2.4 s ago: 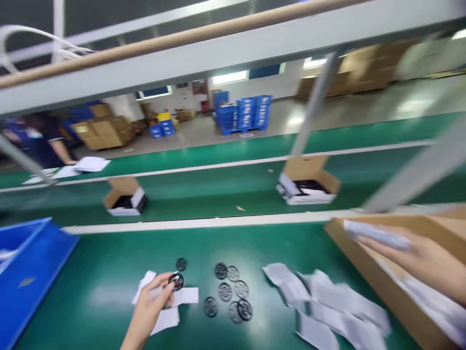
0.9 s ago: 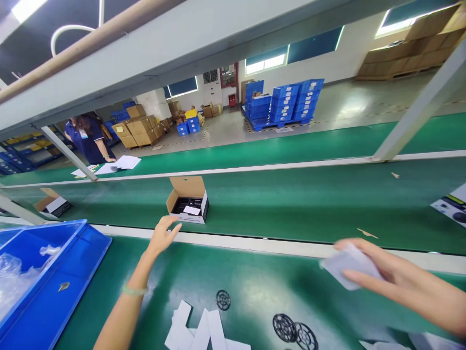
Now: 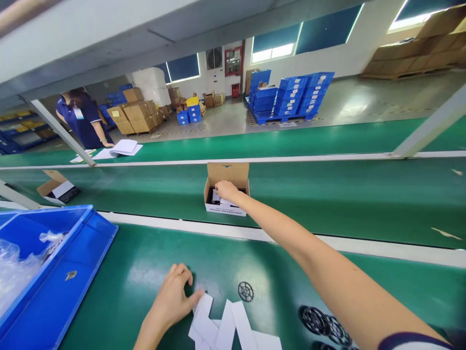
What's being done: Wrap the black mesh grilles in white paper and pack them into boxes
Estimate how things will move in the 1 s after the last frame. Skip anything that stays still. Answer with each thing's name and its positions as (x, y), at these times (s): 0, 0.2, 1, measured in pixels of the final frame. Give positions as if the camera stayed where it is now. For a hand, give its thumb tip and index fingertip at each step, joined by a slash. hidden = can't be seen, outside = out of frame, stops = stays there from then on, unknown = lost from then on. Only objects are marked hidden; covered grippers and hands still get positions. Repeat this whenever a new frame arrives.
white wrapped packet: (216, 194) (220, 197) (266, 206)
black round mesh grille: (245, 291) (245, 291) (255, 312)
white paper card: (203, 306) (203, 303) (246, 339)
left hand: (200, 289)/(191, 288) (206, 308)/(198, 302) (271, 338)/(263, 329)
right hand: (216, 192)/(218, 192) (223, 195)/(223, 197) outside/(254, 308)

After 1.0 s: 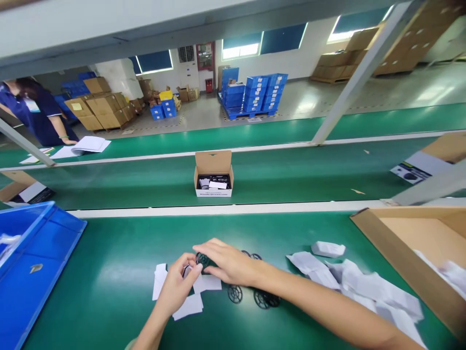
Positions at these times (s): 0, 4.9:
left hand: (200, 263)/(199, 263) (120, 186)/(124, 188)

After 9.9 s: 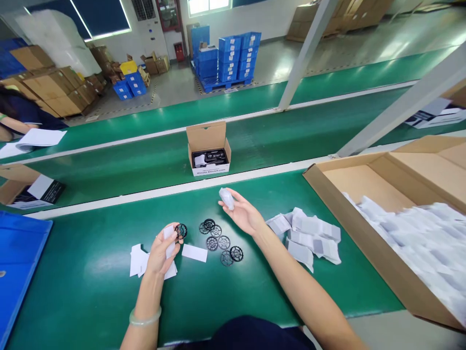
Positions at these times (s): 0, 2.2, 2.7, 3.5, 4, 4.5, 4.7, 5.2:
white paper card: (170, 240) (85, 182) (93, 179) hidden hidden hidden hidden hidden
white wrapped packet: (227, 198) hidden hidden (116, 167) (121, 178) (142, 174) stops
left hand: (178, 233)/(178, 226) (77, 186)/(89, 180) (96, 178)/(103, 176) (104, 218)/(107, 214) (106, 218)/(110, 215) (133, 231)/(141, 223) (159, 249)/(172, 243) (183, 265)/(191, 263)

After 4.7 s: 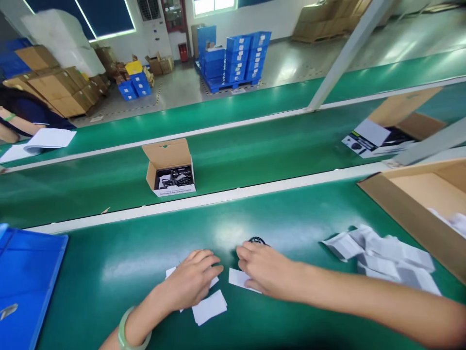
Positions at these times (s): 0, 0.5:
white paper card: (242, 280) (263, 297)
left hand: (210, 281)/(225, 272) (245, 304)/(257, 303)
right hand: (246, 284)/(246, 271) (281, 281)/(277, 259)

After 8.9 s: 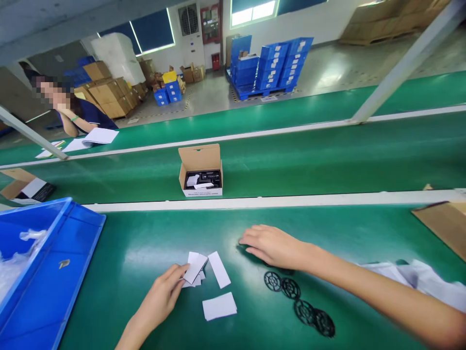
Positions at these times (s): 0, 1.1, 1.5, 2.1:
white paper card: (194, 266) (199, 300) (292, 346) outside
black round mesh grille: (323, 323) (336, 326) outside outside
left hand: (182, 280)/(192, 268) (215, 315)/(212, 311) outside/(301, 343) outside
right hand: (248, 248)/(242, 248) (342, 341)/(330, 306) outside/(328, 343) (417, 291)/(375, 263)

